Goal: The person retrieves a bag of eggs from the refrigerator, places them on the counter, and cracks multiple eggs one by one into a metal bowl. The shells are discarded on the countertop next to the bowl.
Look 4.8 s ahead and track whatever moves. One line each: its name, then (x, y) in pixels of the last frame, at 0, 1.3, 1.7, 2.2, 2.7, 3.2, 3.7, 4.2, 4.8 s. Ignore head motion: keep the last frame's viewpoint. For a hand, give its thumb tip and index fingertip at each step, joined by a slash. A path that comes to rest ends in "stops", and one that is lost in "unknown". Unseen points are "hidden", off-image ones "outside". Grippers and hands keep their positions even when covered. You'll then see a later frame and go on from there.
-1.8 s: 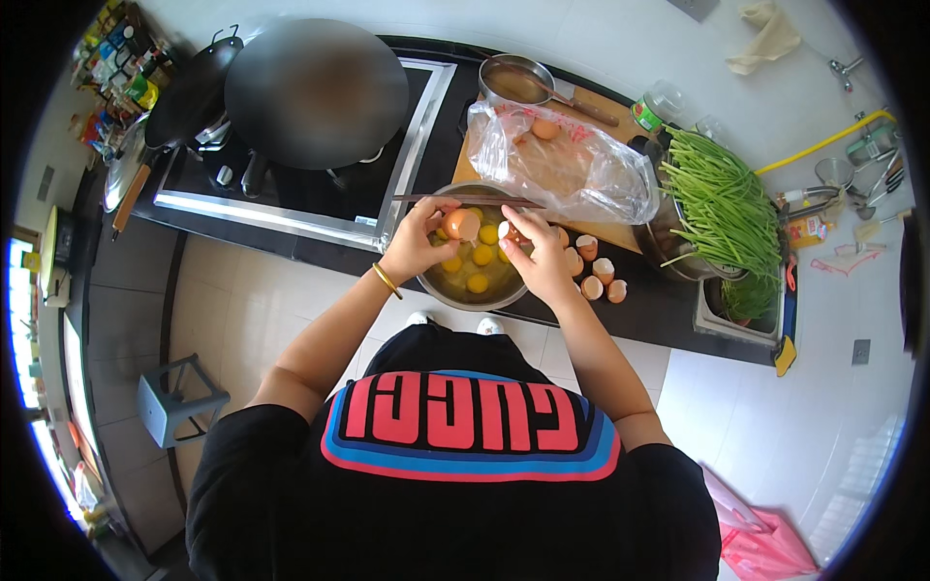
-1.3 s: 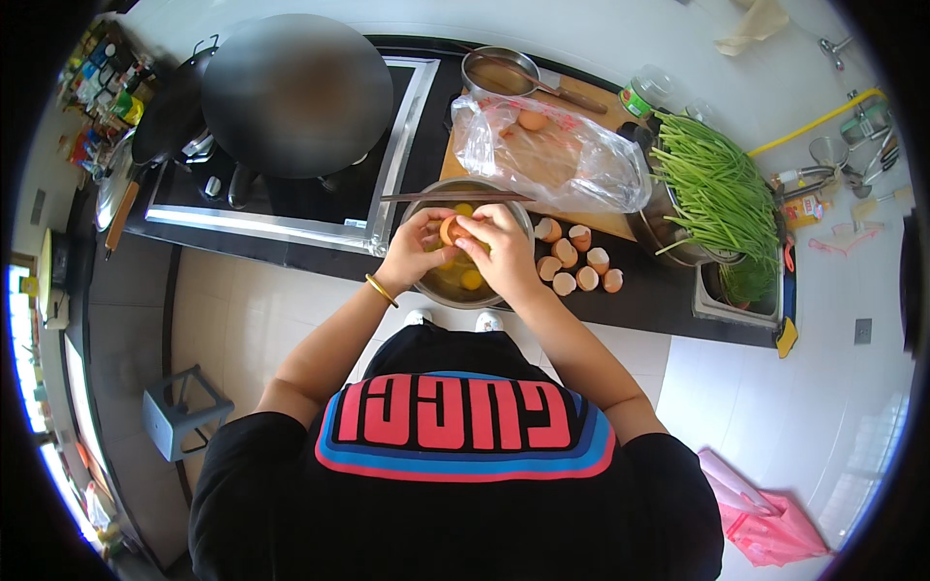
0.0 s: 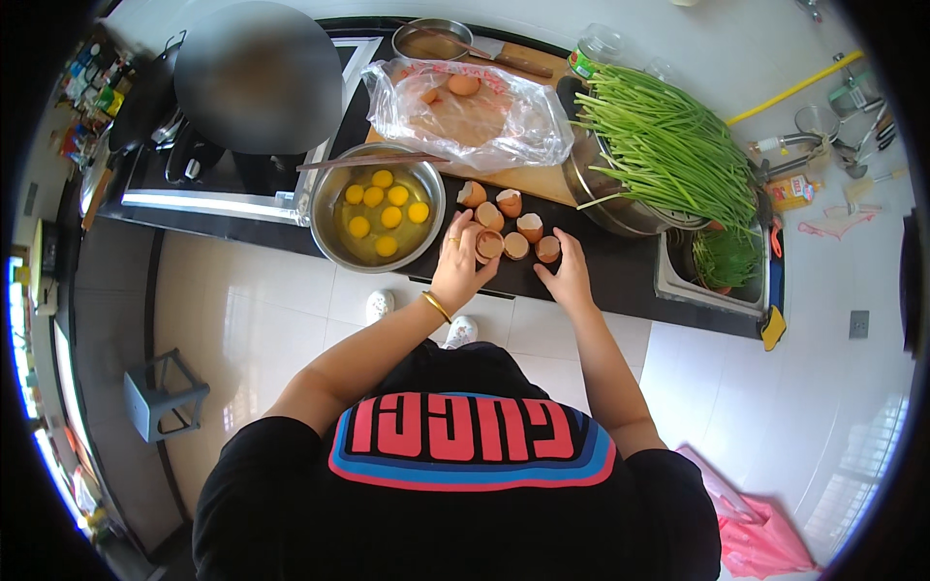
brown egg: hidden hidden hidden hidden (467, 110) (488, 169) (583, 274) (585, 255) (385, 207)
left hand: (491, 257)/(481, 227) (494, 265)/(479, 212) (436, 152)/(440, 140) (427, 130)/(423, 127) (409, 127)/(414, 103) (433, 114)/(431, 94) (414, 196)/(410, 180) (413, 207)/(411, 190) (387, 225)/(389, 187)
right hand: (539, 266)/(556, 229) (535, 228)/(545, 206) (468, 137)/(464, 121) (434, 155)/(424, 145) (450, 118)/(472, 92) (482, 185)/(490, 152) (569, 279)/(589, 265) (570, 260)/(589, 244) (396, 201)/(394, 200)

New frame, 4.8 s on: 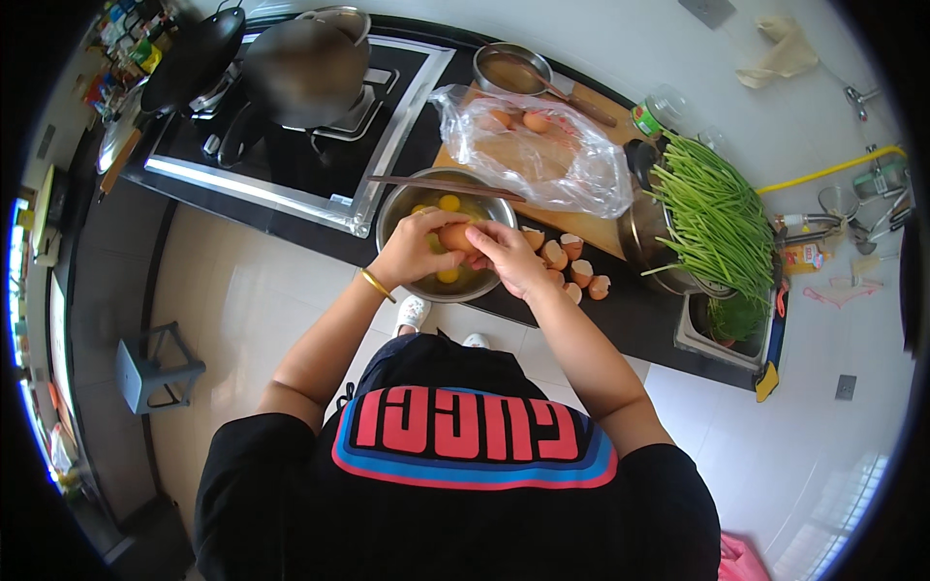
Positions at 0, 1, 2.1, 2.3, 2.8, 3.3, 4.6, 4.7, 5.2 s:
brown egg: (458, 237) (457, 224) (448, 158) (450, 134) (443, 218) (437, 230) (452, 218) (454, 217) (548, 263)
left hand: (460, 256)/(466, 219) (456, 242)/(460, 209) (421, 167)/(475, 119) (423, 157)/(478, 99) (430, 232)/(452, 188) (423, 244)/(440, 196) (441, 231)/(437, 200) (446, 233)/(442, 203) (557, 288)/(552, 249)
right hand: (469, 233)/(463, 229) (459, 240)/(462, 212) (517, 182)/(504, 143) (547, 152)/(536, 97) (480, 229)/(473, 197) (473, 240)/(471, 212) (466, 231)/(470, 210) (467, 231)/(473, 211) (557, 277)/(563, 259)

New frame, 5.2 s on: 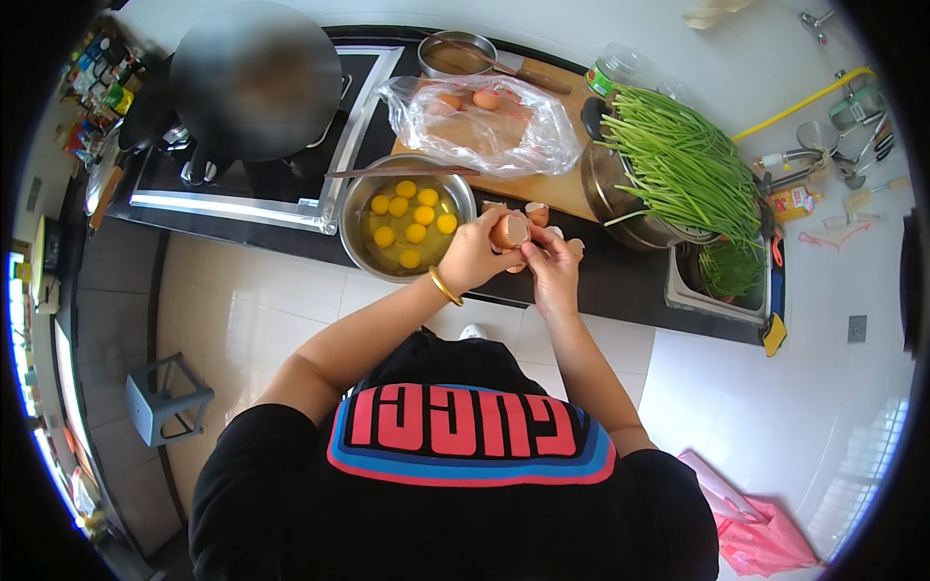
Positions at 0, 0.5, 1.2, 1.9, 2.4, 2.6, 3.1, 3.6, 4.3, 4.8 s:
brown egg: (510, 231) (507, 262) (503, 261) (514, 259) (516, 255) (518, 260) (536, 265) (548, 270) (551, 398) (485, 560)
pile of eggshells: (546, 229) (530, 238) (529, 234) (535, 234) (534, 229) (534, 231) (538, 235) (553, 241) (577, 397) outside
left hand: (522, 254)/(512, 216) (515, 276)/(507, 244) (522, 278)/(500, 214) (526, 274)/(525, 227) (525, 270)/(530, 223) (525, 270)/(530, 230) (537, 274)/(534, 231) (549, 280)/(550, 234) (540, 405)/(577, 380) (477, 556)/(510, 562)
right hand: (522, 244)/(527, 227) (536, 288)/(567, 230) (533, 289)/(542, 210) (535, 278)/(540, 227) (531, 272)/(539, 241) (531, 273)/(539, 242) (536, 274)/(542, 243) (548, 278)/(559, 249) (546, 405)/(575, 388) (479, 560)/(500, 568)

